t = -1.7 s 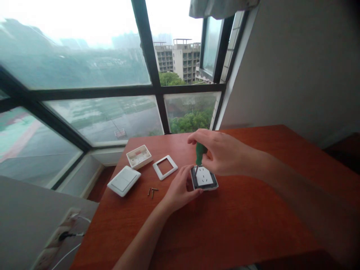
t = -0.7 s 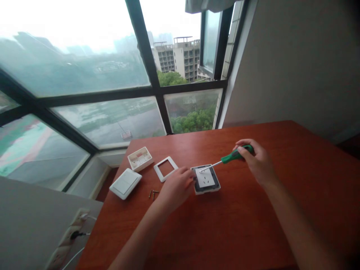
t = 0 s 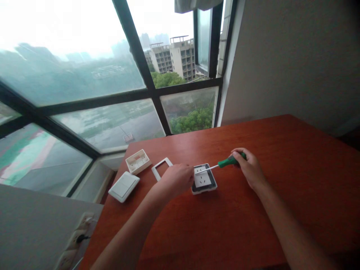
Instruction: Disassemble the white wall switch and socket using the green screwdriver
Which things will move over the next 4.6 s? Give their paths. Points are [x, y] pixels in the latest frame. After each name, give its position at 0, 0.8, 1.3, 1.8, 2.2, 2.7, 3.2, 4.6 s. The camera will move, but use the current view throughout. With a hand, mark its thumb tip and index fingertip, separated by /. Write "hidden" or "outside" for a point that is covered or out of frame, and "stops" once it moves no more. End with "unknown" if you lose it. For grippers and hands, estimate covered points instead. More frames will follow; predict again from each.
green screwdriver: [223, 164] [222, 163] [222, 164] [222, 164] [222, 164] [217, 161] [213, 163] [203, 170]
right hand: [234, 152]/[233, 153] [233, 152]/[232, 154] [233, 152]/[232, 153] [234, 152]/[232, 154] [233, 152]/[232, 153] [226, 147]/[226, 145] [219, 149]/[219, 146] [207, 167]/[201, 157]

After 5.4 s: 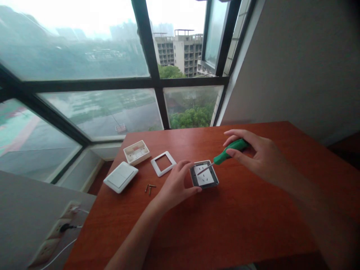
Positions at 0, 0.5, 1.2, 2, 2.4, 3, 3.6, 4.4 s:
green screwdriver: [220, 158] [227, 155] hidden hidden [271, 193] hidden hidden hidden
white socket back box: [205, 178] [205, 178] [201, 180] [202, 179] [202, 179] [202, 178] [197, 178] [199, 180]
left hand: [199, 191]/[198, 165] [199, 189]/[201, 166] [198, 191]/[197, 163] [195, 190]/[195, 163] [197, 191]/[200, 165] [199, 193]/[198, 162] [201, 191]/[198, 164] [193, 174]/[197, 168]
right hand: [229, 151]/[225, 136] [236, 145]/[233, 132] [207, 192]/[195, 162] [208, 187]/[198, 167] [209, 188]/[200, 172] [208, 189]/[197, 164] [213, 185]/[203, 159] [211, 184]/[198, 159]

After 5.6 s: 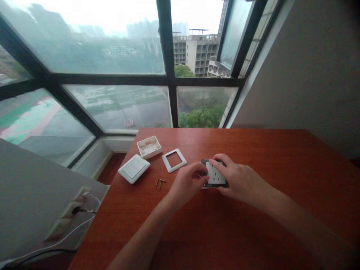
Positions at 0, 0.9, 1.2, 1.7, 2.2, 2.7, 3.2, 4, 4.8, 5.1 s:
green screwdriver: hidden hidden hidden hidden hidden hidden [225, 175] [206, 160] [206, 162] [206, 163]
socket module with dark rim: [215, 173] [203, 172] [203, 171] [201, 171] [201, 172] [200, 177] [168, 149] [189, 183] [193, 186] [190, 180]
white socket back box: [211, 180] [211, 180] [211, 180] [211, 180] [211, 180] [211, 180] [208, 174] [180, 139] [170, 138] [170, 138]
white square cover frame: [174, 160] [174, 160] [174, 160] [174, 160] [174, 160] [174, 160] [174, 160] [174, 160] [184, 158] [193, 165]
small metal screw: [202, 172] [180, 170] [173, 169] hidden hidden hidden [157, 180] stops
left hand: [209, 180]/[207, 174] [198, 172]/[201, 171] [175, 167]/[175, 168] [157, 177]/[155, 177] [163, 175]/[162, 173] [195, 189]/[201, 165] [168, 159]/[165, 143] [184, 199]/[189, 175] [189, 203]/[192, 178] [189, 196]/[182, 165]
right hand: [221, 184]/[209, 162] [205, 186]/[199, 162] [203, 187]/[200, 163] [203, 187]/[198, 163] [203, 187]/[198, 163] [203, 188]/[195, 162] [218, 173]/[217, 165] [183, 141]/[185, 137] [190, 159]/[191, 156] [200, 165]/[199, 164]

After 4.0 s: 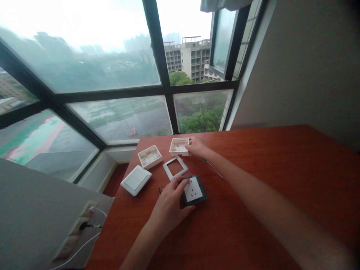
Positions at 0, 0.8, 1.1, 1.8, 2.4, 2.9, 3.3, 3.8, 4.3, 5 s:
green screwdriver: [209, 164] [209, 167] [209, 168] [209, 185] [214, 182] [226, 177] [228, 178] [222, 177] [196, 171] [185, 168]
socket module with dark rim: [193, 191] [197, 193] [193, 187] [194, 188] [194, 182] [181, 172] [167, 167] [162, 166] stops
white socket back box: [181, 146] [171, 146] stops
white square cover frame: [175, 168] [186, 165] [195, 173] [194, 188] [194, 182] [182, 172] [167, 167] [162, 166] stops
left hand: [189, 208]/[192, 182] [195, 211]/[195, 185] [194, 204]/[184, 172] [196, 202]/[191, 175] [194, 194]/[197, 173] [177, 180]/[185, 166] [177, 178]/[179, 166] [172, 177]/[180, 170] [207, 204]/[211, 202] [208, 212]/[213, 210]
right hand: [184, 147]/[185, 143] [192, 165]/[193, 161] [202, 171]/[202, 170] [201, 188]/[198, 178] [206, 185]/[201, 175] [215, 177]/[209, 169] [228, 160]/[223, 146] [233, 173]/[232, 171] [208, 180]/[202, 171] [189, 179]/[187, 169]

